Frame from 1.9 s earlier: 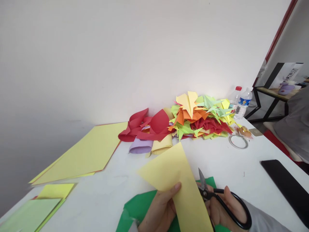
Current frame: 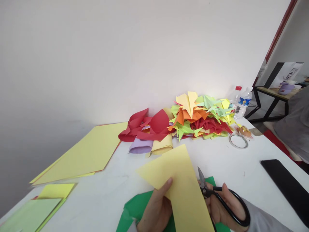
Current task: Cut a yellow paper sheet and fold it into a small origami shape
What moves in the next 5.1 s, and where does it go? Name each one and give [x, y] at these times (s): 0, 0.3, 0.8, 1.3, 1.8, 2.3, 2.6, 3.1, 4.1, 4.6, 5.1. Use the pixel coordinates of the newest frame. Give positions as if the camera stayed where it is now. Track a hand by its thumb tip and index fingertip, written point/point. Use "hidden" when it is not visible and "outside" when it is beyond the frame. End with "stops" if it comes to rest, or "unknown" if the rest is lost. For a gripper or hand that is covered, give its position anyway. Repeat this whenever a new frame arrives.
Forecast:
left hand: [174, 180]/[177, 171] [178, 180]/[176, 170] [178, 181]/[179, 171] [176, 179]/[176, 169] [178, 181]/[178, 171] [178, 181]/[177, 170] [177, 180]/[174, 170] [180, 183]/[181, 172] stops
right hand: [221, 182]/[192, 191] [220, 182]/[192, 190] [221, 183]/[191, 189] [223, 179]/[191, 181] [224, 183]/[191, 185] [225, 181]/[193, 183] [224, 180]/[193, 182] [224, 181]/[192, 183] [223, 182]/[193, 186] [224, 180]/[195, 180] [224, 181]/[195, 180]

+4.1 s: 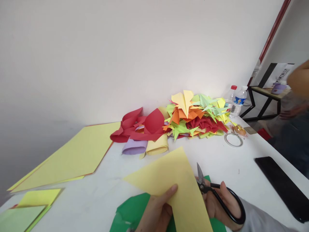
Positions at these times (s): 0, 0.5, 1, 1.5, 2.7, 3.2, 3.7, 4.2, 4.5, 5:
left hand: [177, 185]/[177, 173] [176, 184]/[175, 173] [176, 184]/[172, 172] [179, 187]/[177, 172] [172, 179]/[169, 171] [170, 178]/[167, 169] [174, 181]/[171, 172] [174, 181]/[172, 173] [174, 180]/[172, 172] [172, 179]/[170, 171]
right hand: [220, 180]/[190, 185] [220, 178]/[191, 180] [221, 179]/[192, 179] [219, 179]/[191, 184] [217, 177]/[189, 177] [219, 175]/[190, 176] [219, 177]/[189, 182] [219, 177]/[191, 179] [219, 175]/[191, 177] [220, 174]/[190, 175]

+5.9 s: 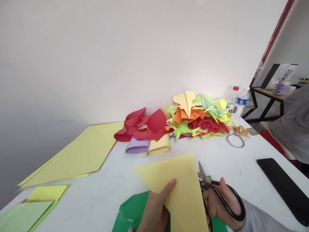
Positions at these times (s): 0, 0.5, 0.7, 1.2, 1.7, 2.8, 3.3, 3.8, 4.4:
right hand: [219, 175]/[192, 177] [219, 175]/[191, 175] [219, 175]/[192, 174] [220, 175]/[193, 172] [221, 176]/[192, 177] [221, 175]/[195, 171] [221, 175]/[192, 175] [221, 173]/[195, 171] [221, 173]/[194, 171]

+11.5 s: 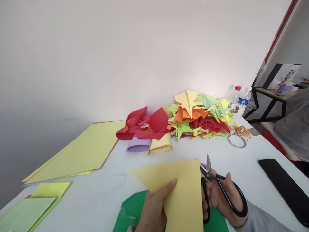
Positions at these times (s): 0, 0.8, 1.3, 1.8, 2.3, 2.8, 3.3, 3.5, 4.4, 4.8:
black-handled scissors: [215, 186] [214, 185] [218, 177] [229, 160] [233, 147] [239, 147] [240, 150] stops
folded yellow paper sheet: [180, 190] [178, 189] [177, 188] [176, 186] [178, 188] [176, 190] [178, 192] [182, 192] [203, 177] [198, 168]
yellow paper strip: hidden hidden hidden hidden hidden hidden hidden hidden [182, 189] [152, 182]
right hand: [225, 171]/[198, 166] [225, 171]/[201, 168] [232, 165]/[211, 173] [230, 151]/[224, 156] [231, 150]/[238, 142] [236, 152]/[241, 145] [212, 163]/[210, 157] [197, 181]/[195, 182] [208, 164]/[208, 169] [209, 158]/[207, 159]

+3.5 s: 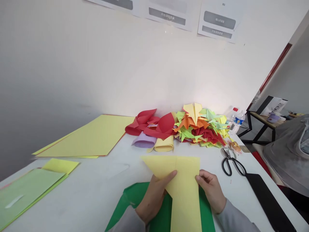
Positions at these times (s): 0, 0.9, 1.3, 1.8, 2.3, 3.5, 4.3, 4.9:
folded yellow paper sheet: [182, 185] [199, 177] [195, 170] [195, 175] [198, 167] [189, 189] [187, 186] [187, 184]
yellow paper strip: hidden [182, 181] [157, 173] [112, 182] [39, 195] stops
left hand: [178, 170]/[175, 161] [182, 173]/[182, 171] [160, 154]/[160, 164] unknown
right hand: [196, 176]/[193, 179] [205, 167]/[203, 172] [206, 162]/[203, 164] [205, 167]/[200, 168] [208, 169]/[205, 170] [192, 225]/[190, 189] [192, 224]/[189, 189] [201, 193]/[197, 183]

